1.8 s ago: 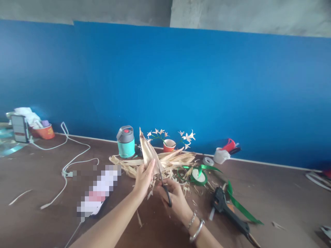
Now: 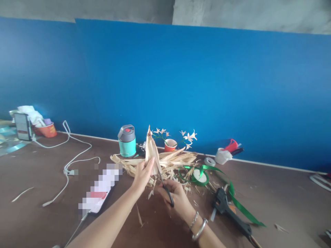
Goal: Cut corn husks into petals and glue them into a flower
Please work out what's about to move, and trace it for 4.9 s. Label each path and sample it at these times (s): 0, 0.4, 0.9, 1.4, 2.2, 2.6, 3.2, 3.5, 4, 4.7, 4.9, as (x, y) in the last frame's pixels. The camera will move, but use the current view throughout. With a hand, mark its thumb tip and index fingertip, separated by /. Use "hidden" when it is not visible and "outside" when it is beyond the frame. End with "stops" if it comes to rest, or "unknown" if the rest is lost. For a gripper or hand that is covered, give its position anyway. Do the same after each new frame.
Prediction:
pointed dried corn husk: (152, 151) (152, 151) (149, 150) (149, 150) (149, 150) (148, 150) (146, 153) (146, 154) (147, 155) (148, 158) (149, 159)
left hand: (154, 158)/(150, 171) (155, 159)/(149, 171) (152, 157)/(150, 164) (153, 158)/(152, 163) (152, 158)/(150, 164) (152, 158)/(152, 163) (151, 158)/(151, 157) (152, 158)/(151, 158) (153, 159)/(152, 158) (155, 161)/(153, 161) (156, 162)/(154, 161)

